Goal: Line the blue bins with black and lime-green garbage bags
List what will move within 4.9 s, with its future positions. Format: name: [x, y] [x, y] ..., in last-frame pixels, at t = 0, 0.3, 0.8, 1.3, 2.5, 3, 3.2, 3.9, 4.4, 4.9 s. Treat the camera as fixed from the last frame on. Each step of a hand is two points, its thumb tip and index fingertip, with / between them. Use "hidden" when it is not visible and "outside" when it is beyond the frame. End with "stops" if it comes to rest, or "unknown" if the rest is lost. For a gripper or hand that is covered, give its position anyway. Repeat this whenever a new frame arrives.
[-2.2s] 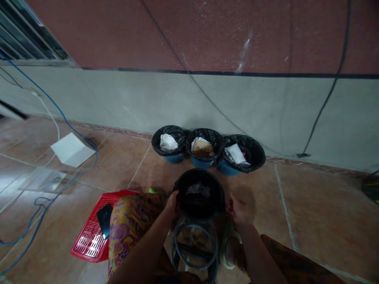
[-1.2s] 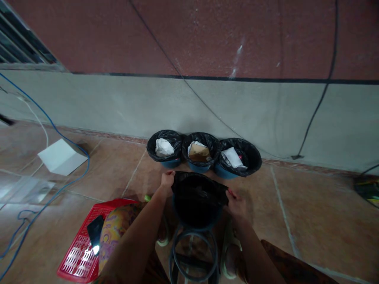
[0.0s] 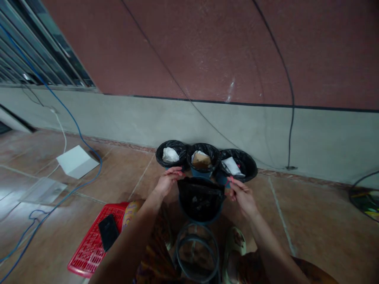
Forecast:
black garbage bag with red drawstring: [201, 199] [201, 204] [203, 201] [204, 207] [199, 206] [200, 206] [200, 205] [201, 202] stops
left hand: [178, 177]/[180, 171] [186, 175]/[188, 168] [189, 172]/[192, 166] [212, 187]/[212, 188] [199, 170]/[204, 168] unknown
right hand: [232, 183]/[228, 180] [231, 179]/[227, 178] [231, 170]/[227, 168] [213, 170]/[207, 165] [198, 192]/[197, 192] [222, 176]/[219, 179] [215, 175]/[211, 175] [203, 172]/[199, 170] [218, 172]/[216, 174] unknown

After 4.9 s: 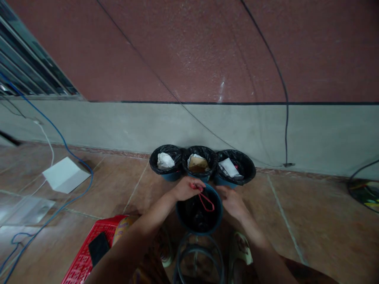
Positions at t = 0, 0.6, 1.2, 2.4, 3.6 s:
left hand: [202, 192]/[206, 190] [199, 187]/[196, 189] [191, 197]/[186, 205] [205, 195]/[206, 197] [200, 196]/[201, 197]

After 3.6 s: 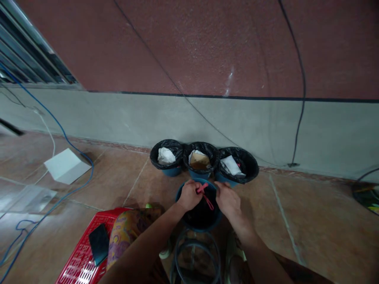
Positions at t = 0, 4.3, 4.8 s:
black garbage bag with red drawstring: [201, 211] hidden [254, 181]

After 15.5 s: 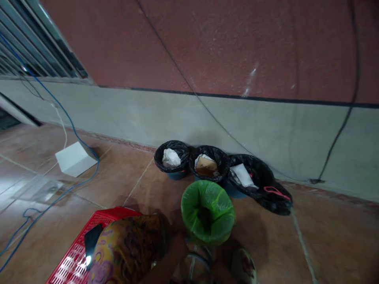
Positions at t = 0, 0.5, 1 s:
gray plastic bin ring: hidden [200, 262] [207, 210]

